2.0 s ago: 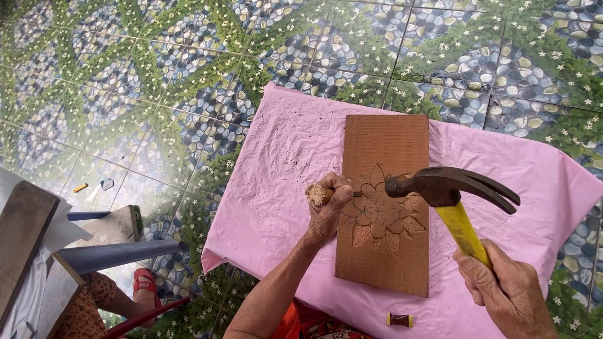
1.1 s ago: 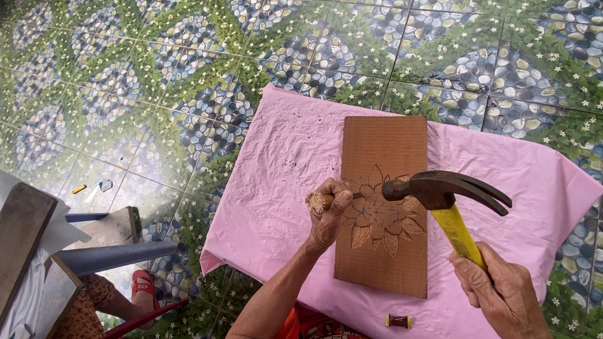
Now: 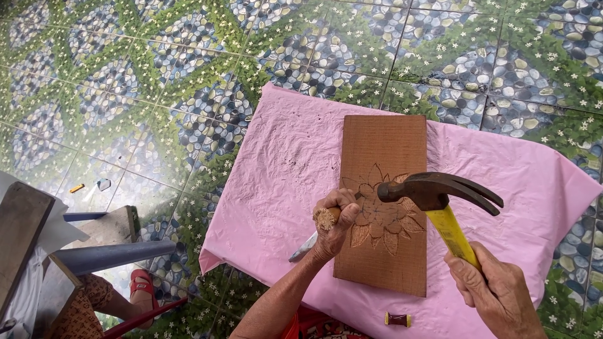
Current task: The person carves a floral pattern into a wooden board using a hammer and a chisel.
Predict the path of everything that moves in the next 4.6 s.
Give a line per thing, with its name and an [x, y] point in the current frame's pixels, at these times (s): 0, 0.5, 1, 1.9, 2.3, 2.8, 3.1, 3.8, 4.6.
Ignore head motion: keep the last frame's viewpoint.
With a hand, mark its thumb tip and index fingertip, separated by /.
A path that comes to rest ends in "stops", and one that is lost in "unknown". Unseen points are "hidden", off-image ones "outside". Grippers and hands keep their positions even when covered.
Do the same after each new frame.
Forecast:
claw hammer with yellow handle: [442, 220] [437, 218] [407, 228] [409, 228] [406, 223] [492, 226] [419, 211] [438, 223] [498, 232]
wooden-handled chisel: [328, 218] [337, 211] [346, 200] [343, 195] [347, 193] [353, 187] [351, 186] [330, 211] [363, 193]
left hand: [358, 208]/[346, 215] [367, 204]/[355, 210] [376, 195]/[368, 198] [372, 189]/[361, 195] [378, 189]/[366, 197] [377, 182]/[370, 188] [377, 191]/[372, 185] [358, 198]/[349, 205] [383, 182]/[369, 190]
right hand: [454, 263]/[449, 269] [448, 260]/[447, 262] [437, 258]/[446, 235] [450, 264]/[462, 233] [447, 255]/[458, 231] [482, 254]/[498, 207] [457, 246]/[469, 222] [458, 264]/[463, 246] [488, 257]/[498, 235]

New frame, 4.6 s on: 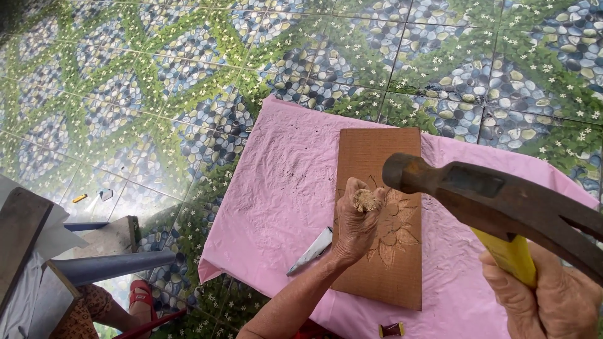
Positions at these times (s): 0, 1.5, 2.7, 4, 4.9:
claw hammer with yellow handle: [499, 243] [457, 239] [403, 235] [453, 210] [452, 233]
wooden-handled chisel: [365, 202] [324, 206] [351, 199] [357, 194] [315, 200]
left hand: [385, 191]/[371, 199] [352, 195]/[342, 205] [380, 194]/[364, 202] [378, 186]/[366, 194] [343, 187]/[331, 199]
right hand: [490, 268]/[500, 246] [465, 284]/[456, 280] [436, 269]/[448, 244] [476, 256]/[484, 227] [454, 275]/[449, 275]

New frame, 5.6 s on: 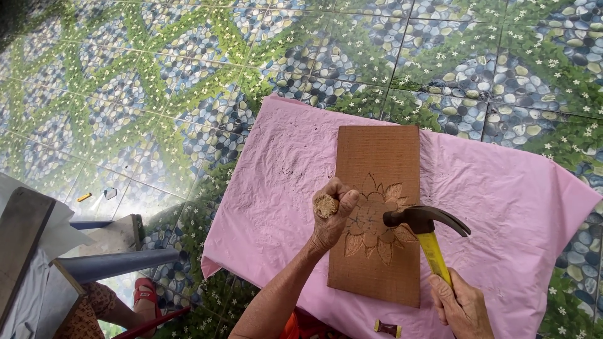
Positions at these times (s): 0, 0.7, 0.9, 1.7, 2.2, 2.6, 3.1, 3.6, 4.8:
claw hammer with yellow handle: [428, 242] [423, 244] [423, 244] [435, 225] [431, 220] [433, 227] [429, 233] stops
wooden-handled chisel: [327, 205] [330, 208] [331, 208] [365, 193] [356, 190] [326, 200] [330, 204] stops
left hand: [356, 194]/[344, 205] [360, 197]/[348, 207] [362, 197]/[348, 207] [391, 195]/[378, 190] [379, 190]/[365, 188] [354, 188]/[341, 198] [359, 193]/[345, 202] [362, 196]/[348, 203] [364, 196]/[348, 204]
right hand: [435, 280]/[428, 282] [429, 282]/[423, 284] [429, 282]/[425, 284] [465, 262]/[474, 243] [454, 256]/[465, 239] [444, 269]/[446, 280] [440, 273]/[442, 285] stops

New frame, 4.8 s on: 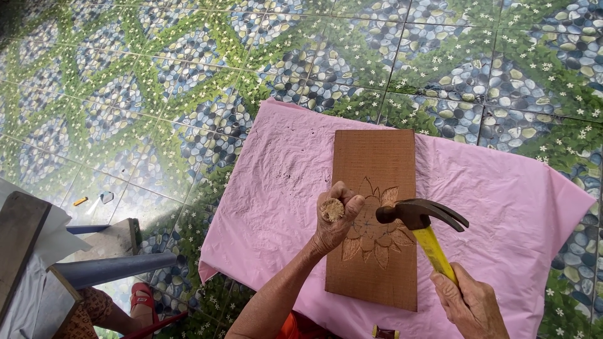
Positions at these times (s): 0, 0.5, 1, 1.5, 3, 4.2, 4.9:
claw hammer with yellow handle: [426, 237] [424, 238] [452, 241] [440, 240] [439, 232] [461, 203] [551, 213]
wooden-handled chisel: [333, 209] [335, 208] [343, 200] [354, 200] [334, 205] [355, 193] [359, 189]
left hand: [362, 200]/[346, 207] [363, 198]/[347, 206] [369, 193]/[357, 201] [375, 195]/[372, 189] [363, 198]/[349, 204] [377, 187]/[364, 194] [380, 182]/[366, 189]
right hand: [435, 279]/[438, 290] [434, 278]/[437, 291] [453, 275]/[475, 239] [449, 264]/[460, 242] [458, 279]/[456, 265] [472, 256]/[477, 232] [531, 250]/[517, 241]

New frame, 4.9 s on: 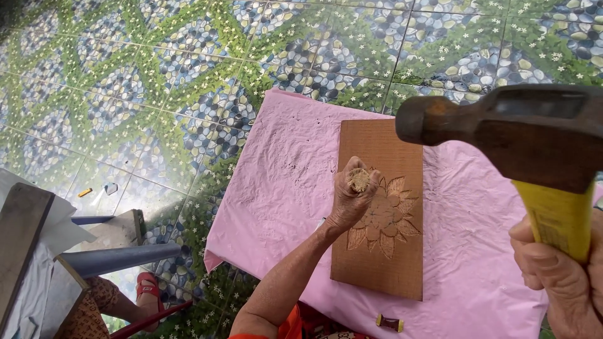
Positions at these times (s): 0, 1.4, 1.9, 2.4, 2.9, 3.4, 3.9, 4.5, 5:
claw hammer with yellow handle: [552, 202] [423, 239] stops
wooden-handled chisel: [359, 181] [323, 189] [324, 186] [323, 188] [327, 195] [322, 201] stops
left hand: [380, 174]/[366, 181] [350, 179]/[338, 187] [351, 175]/[339, 186] [349, 176]/[337, 185] [353, 180]/[344, 190] [346, 184]/[336, 194] stops
right hand: [531, 240]/[518, 231] [430, 273]/[420, 280] [428, 272]/[418, 279] stops

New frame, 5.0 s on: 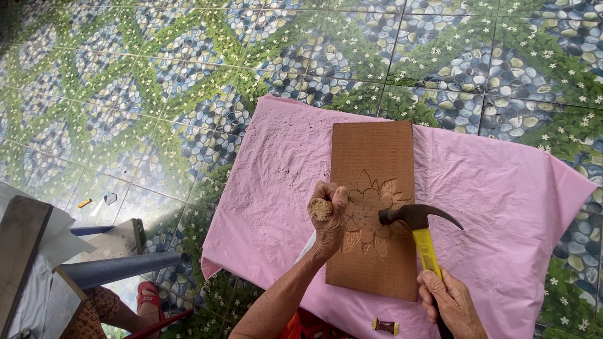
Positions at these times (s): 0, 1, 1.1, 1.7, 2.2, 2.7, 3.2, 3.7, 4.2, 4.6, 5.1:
claw hammer with yellow handle: [423, 240] [394, 221] [418, 220] [421, 217] [417, 224] stops
wooden-handled chisel: [321, 210] [331, 203] [335, 202] [319, 202] [316, 207] [320, 208] [321, 209] [320, 205] [318, 205] [317, 208] [323, 200]
left hand: [346, 191]/[334, 202] [354, 196]/[350, 194] [360, 196]/[358, 194] [343, 188]/[333, 196] [341, 190]/[329, 200] [345, 192]/[333, 201] [346, 192]/[335, 203] [345, 191]/[333, 201] [344, 192]/[334, 201] [347, 193]/[334, 203] [353, 190]/[343, 200]
right hand: [427, 275]/[418, 283] [415, 256]/[423, 229] [436, 256]/[441, 227] [436, 262]/[441, 260] [435, 267]/[439, 263] [436, 269]/[436, 263] [434, 271]/[434, 267] stops

